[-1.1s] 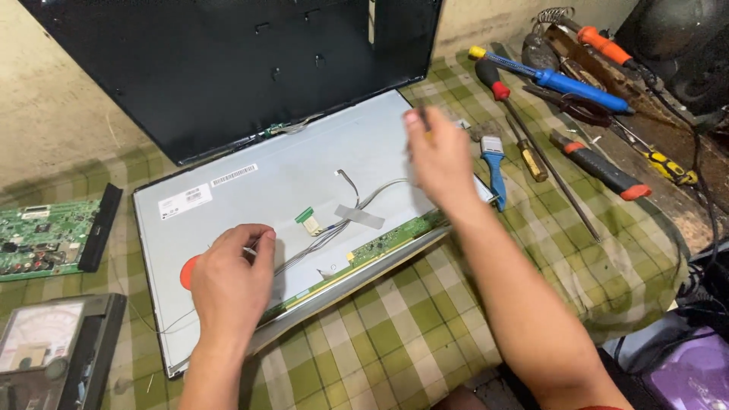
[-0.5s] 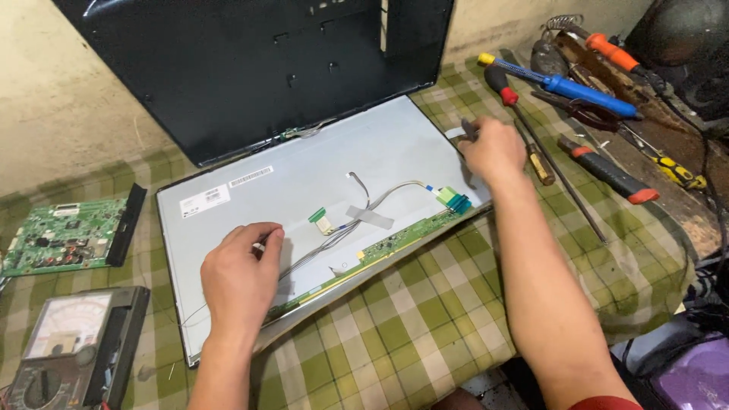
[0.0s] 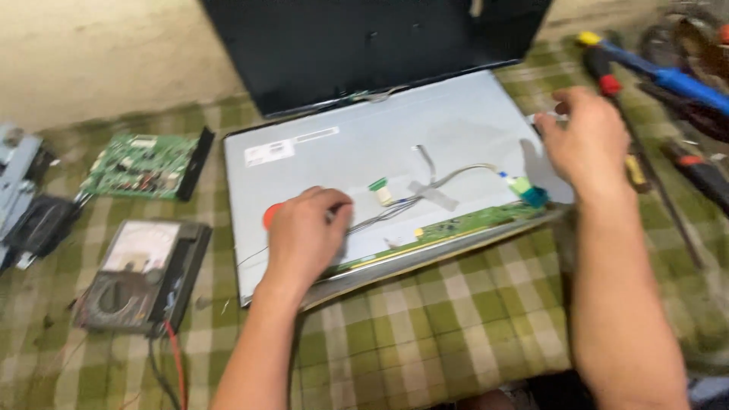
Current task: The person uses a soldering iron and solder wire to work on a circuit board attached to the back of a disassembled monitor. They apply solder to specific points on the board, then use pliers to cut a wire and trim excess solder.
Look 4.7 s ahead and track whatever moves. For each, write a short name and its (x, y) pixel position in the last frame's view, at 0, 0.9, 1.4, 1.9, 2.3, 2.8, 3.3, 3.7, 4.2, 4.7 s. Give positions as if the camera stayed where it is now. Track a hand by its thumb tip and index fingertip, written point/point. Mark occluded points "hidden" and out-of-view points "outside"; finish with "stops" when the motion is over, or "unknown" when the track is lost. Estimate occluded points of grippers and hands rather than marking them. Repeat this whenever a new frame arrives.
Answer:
yellow-handled pliers: (560, 131) (567, 153) stops
red and yellow solder spool: (273, 216) (273, 216) (273, 216) (355, 250) (367, 195) (368, 200) (368, 203) (354, 189) stops
thin gray loose wire: (247, 259) (238, 261) (232, 262) (234, 243) (235, 235) (253, 244) (247, 233) (241, 231) (239, 234) (234, 235)
white and silver circuit board cover flap: (433, 255) (446, 251) (475, 239) (481, 245) (428, 242) stops
left hand: (344, 208)/(350, 209) (263, 184)/(266, 186) (313, 171)/(317, 172) (333, 190)/(338, 186) (321, 181)/(328, 176) (362, 202)/(360, 203) (363, 211)/(368, 204) (352, 200)/(351, 196) (350, 204)/(348, 202) (343, 203)/(344, 204)
right hand: (538, 119)/(553, 102) (391, 242)/(395, 241) (374, 232)/(364, 210) (366, 258)/(354, 245) (369, 218)/(378, 228) (380, 211)/(375, 226) (400, 194)/(390, 192) (400, 197)/(386, 190) (386, 210)/(376, 211) (378, 208)/(376, 206)

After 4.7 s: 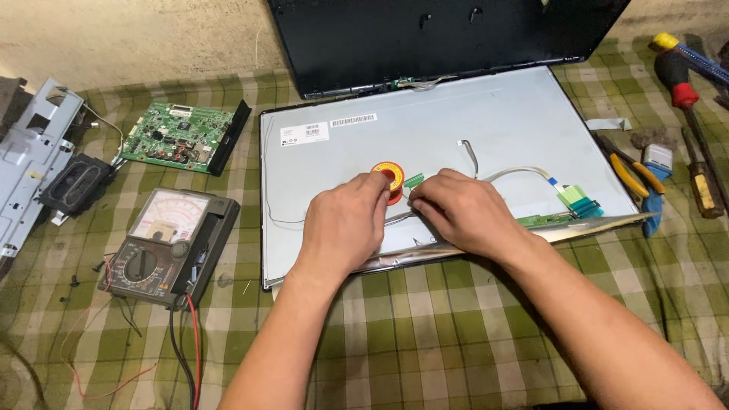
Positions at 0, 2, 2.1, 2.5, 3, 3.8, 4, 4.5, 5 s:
orange soldering iron: hidden hidden hidden (542, 177) (530, 202) (530, 189) (571, 143) (490, 177) (490, 207)
thin gray loose wire: (270, 216) (274, 214) (275, 215) (279, 217) (279, 216) (282, 214) (280, 215) (277, 225) (269, 232)
white and silver circuit board cover flap: (456, 251) (456, 251) (456, 251) (456, 251) (456, 251) (456, 251) (463, 251) (463, 273) (468, 279)
left hand: (384, 195)/(384, 196) (375, 215)/(375, 231) (374, 214)/(371, 229) (378, 217)/(366, 232) (378, 221)/(369, 228) (377, 227)/(372, 235) (391, 241)/(380, 254) (391, 252)/(389, 263) (375, 218)/(376, 221)

